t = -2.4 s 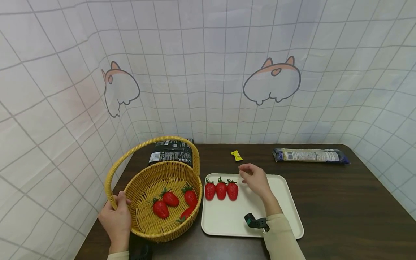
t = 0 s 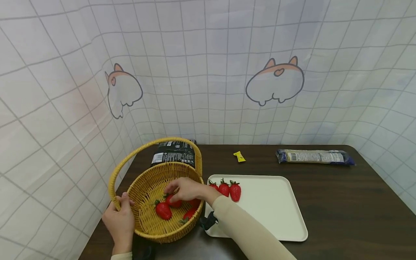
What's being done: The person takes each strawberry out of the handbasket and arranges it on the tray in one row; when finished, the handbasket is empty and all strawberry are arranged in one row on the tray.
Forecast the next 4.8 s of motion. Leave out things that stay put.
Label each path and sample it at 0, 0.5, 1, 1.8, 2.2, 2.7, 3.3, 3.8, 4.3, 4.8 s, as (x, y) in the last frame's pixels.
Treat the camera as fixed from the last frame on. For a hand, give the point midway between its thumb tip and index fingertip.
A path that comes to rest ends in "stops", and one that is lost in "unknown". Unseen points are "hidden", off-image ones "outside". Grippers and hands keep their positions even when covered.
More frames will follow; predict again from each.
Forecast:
red strawberry: (174, 201) (174, 210) (174, 208) (189, 194) (205, 196) (228, 189) (250, 180) (254, 183) (254, 191) (251, 191)
right hand: (169, 195) (172, 209) (173, 210) (184, 193) (198, 192) (222, 183) (244, 175) (249, 178) (249, 185) (247, 185)

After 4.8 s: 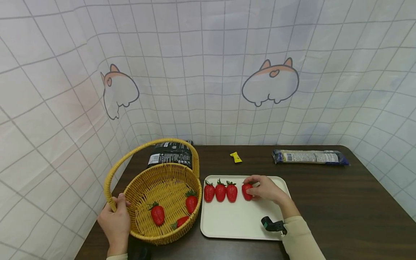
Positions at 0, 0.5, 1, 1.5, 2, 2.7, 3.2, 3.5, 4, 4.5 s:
right hand: (243, 185) (241, 186) (240, 187) (240, 187) (243, 183) (241, 174) (216, 182) (200, 188) (169, 193) (159, 197)

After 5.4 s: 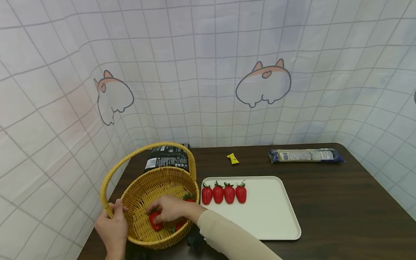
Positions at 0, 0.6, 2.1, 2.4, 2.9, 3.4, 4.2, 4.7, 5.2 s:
red strawberry: (155, 220) (158, 229) (182, 196) (195, 193) (219, 189) (246, 188) (259, 191) (256, 194) (254, 193)
right hand: (152, 215) (153, 226) (178, 189) (192, 185) (217, 183) (242, 181) (256, 184) (252, 186) (250, 186)

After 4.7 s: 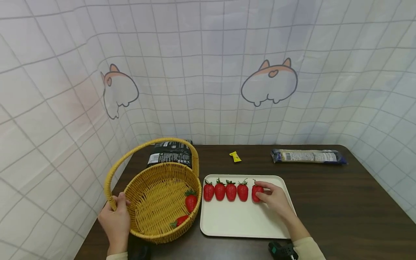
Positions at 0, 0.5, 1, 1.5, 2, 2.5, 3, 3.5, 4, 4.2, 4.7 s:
red strawberry: (191, 201) (191, 201) (191, 201) (191, 201) (191, 201) (191, 201) (191, 201) (191, 201) (191, 201) (191, 201) (189, 211)
right hand: (254, 185) (252, 185) (253, 185) (253, 185) (252, 185) (258, 180) (224, 176) (180, 185) (172, 193) (173, 197) (181, 208)

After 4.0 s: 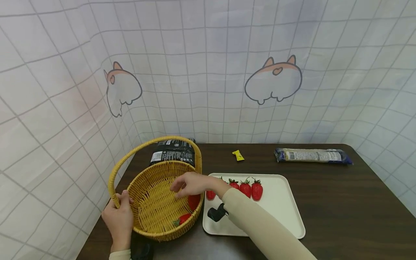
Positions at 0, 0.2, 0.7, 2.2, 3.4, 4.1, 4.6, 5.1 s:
red strawberry: (194, 201) (194, 201) (191, 209) (176, 197) (215, 187) (235, 176) (251, 168) (268, 167)
right hand: (175, 191) (176, 195) (184, 206) (176, 195) (215, 180) (234, 169) (249, 162) (265, 159)

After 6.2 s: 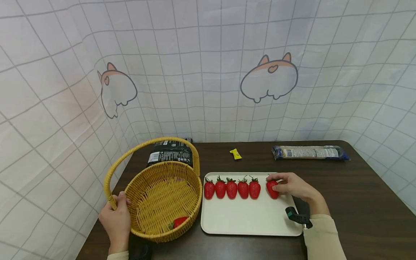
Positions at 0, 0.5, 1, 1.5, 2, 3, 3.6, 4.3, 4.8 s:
right hand: (267, 181) (264, 182) (263, 183) (262, 183) (265, 176) (218, 178) (175, 196) (169, 211) (173, 220)

